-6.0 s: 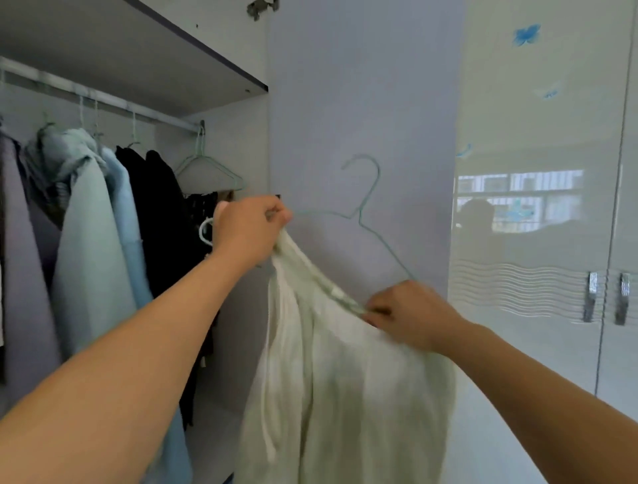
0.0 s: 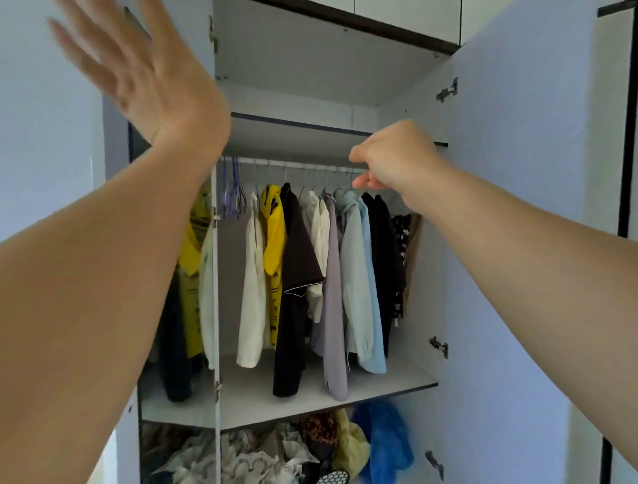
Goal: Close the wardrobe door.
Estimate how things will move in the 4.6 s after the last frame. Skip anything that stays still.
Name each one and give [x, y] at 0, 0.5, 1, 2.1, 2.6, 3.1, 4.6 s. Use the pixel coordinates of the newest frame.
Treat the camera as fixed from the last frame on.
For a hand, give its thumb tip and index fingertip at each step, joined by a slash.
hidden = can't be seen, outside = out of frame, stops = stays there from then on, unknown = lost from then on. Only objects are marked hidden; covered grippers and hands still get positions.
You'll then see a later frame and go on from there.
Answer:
white wardrobe door with inner mirror: [181, 289] [177, 277] [207, 276] [329, 221] stops
white wardrobe door with plain inner face: [513, 289] [513, 289] [513, 289] [513, 289] [487, 220] [488, 227] [381, 315]
right hand: [358, 152]/[360, 154] [353, 172]/[355, 175] [332, 217]/[334, 221] [513, 237]/[550, 222] [544, 229]/[582, 228] [533, 229]/[547, 229] [389, 297]/[392, 289]

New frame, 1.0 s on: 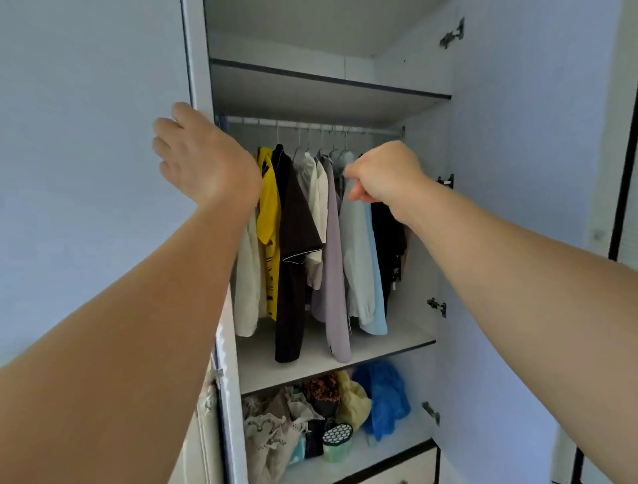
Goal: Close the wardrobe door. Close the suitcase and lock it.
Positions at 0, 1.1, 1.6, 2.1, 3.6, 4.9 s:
white wardrobe door with inner mirror: [214, 239] [332, 181] [332, 181] [332, 181] [332, 181] hidden
white wardrobe door with plain inner face: [528, 205] [528, 205] [510, 170] [513, 179] [386, 277] hidden
left hand: [212, 160]/[184, 120] [407, 198]/[391, 170] [427, 197]/[410, 182] [445, 189]/[429, 183] [394, 236]/[394, 228] outside
right hand: [351, 169]/[352, 174] [524, 191]/[564, 175] [556, 182]/[596, 180] [547, 183]/[561, 182] [393, 259]/[396, 251] outside

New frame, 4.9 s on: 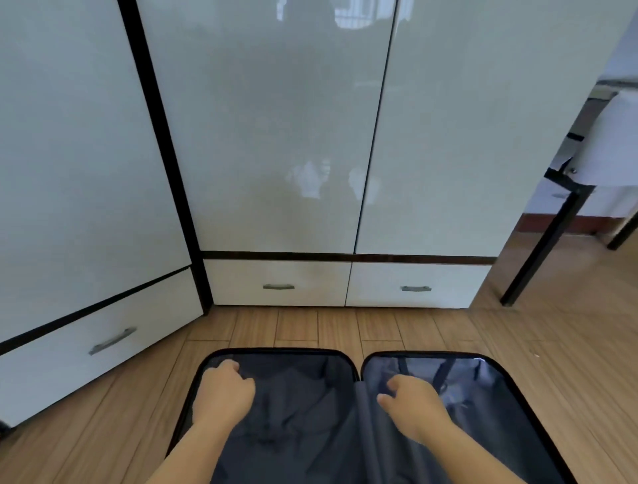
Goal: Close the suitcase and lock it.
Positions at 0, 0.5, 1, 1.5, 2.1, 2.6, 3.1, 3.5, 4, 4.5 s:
pink bunny suitcase: [361, 424] [365, 467] [346, 463] [332, 459] [409, 425] [418, 454] [380, 431] [378, 427] [395, 420] [371, 404]
right hand: [378, 391]/[385, 405] [354, 483]/[373, 471] [337, 460]/[356, 445] [362, 353]/[334, 372] [477, 374]/[463, 377] outside [449, 427]/[439, 430] [454, 431]/[447, 469] [477, 450]/[483, 470] [406, 482]/[454, 468]

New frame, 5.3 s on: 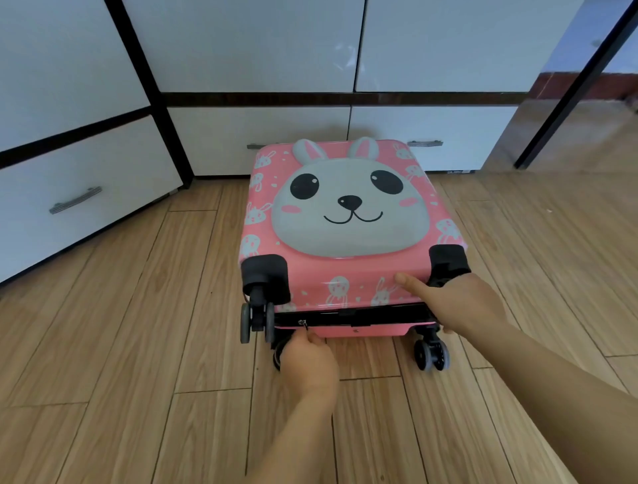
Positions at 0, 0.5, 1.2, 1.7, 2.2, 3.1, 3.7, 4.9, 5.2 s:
pink bunny suitcase: [349, 234] [337, 231] [308, 230] [297, 231] [285, 233] [282, 227] [269, 238] [252, 253] [252, 252]
left hand: [303, 336]/[318, 344] [311, 321]/[319, 335] [379, 334]/[381, 345] unknown
right hand: [395, 274]/[440, 301] [406, 261]/[423, 284] [368, 266]/[377, 287] [294, 297]/[285, 329] [306, 329]/[304, 347] [340, 281]/[338, 276] [361, 290]/[360, 285] [369, 301]/[362, 288] [366, 303]/[360, 301]

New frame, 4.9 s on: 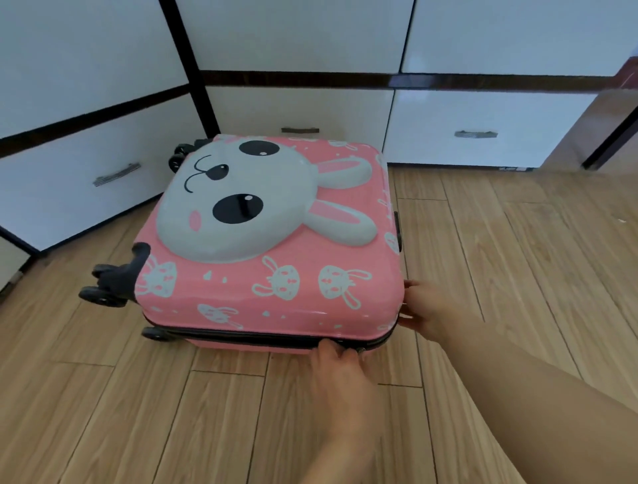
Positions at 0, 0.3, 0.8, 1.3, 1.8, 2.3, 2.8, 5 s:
pink bunny suitcase: [274, 239] [274, 238] [276, 246] [329, 240] [457, 227] [437, 213] [416, 208] [389, 228]
left hand: [359, 380]/[360, 380] [353, 373]/[355, 378] [336, 387]/[348, 379] [359, 367]/[364, 370] [311, 289]/[321, 293] [334, 270]/[338, 274] [375, 267]/[374, 268] [358, 325]/[361, 322]
right hand: [393, 302]/[387, 287] [389, 303]/[383, 301] [384, 282]/[386, 272] [434, 311]/[429, 301] [411, 321]/[407, 310] [376, 286]/[374, 280] [365, 283]/[353, 280] [497, 355]/[486, 355]

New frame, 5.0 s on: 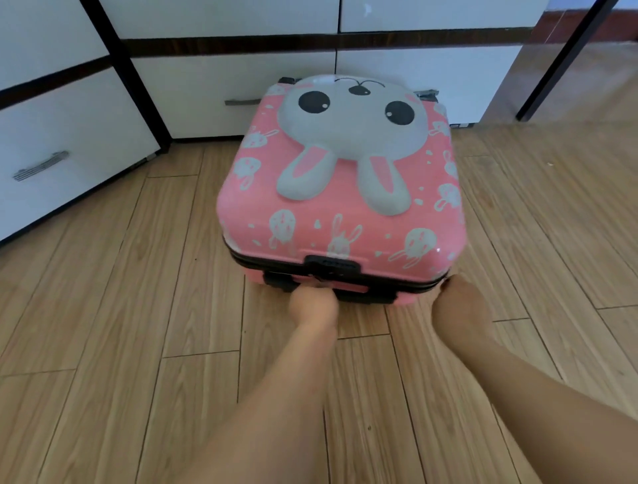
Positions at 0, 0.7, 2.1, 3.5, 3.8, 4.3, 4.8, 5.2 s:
pink bunny suitcase: [344, 190] [374, 189] [433, 58] [510, 79] [497, 84] [472, 103] [471, 96] [465, 105]
left hand: [325, 286]/[329, 284] [388, 301]/[384, 286] [438, 104]/[393, 77] outside/[539, 7] outside outside outside outside/[418, 24]
right hand: [452, 293]/[442, 295] [416, 295]/[409, 293] [450, 24]/[475, 63] outside outside outside/[505, 9] outside outside

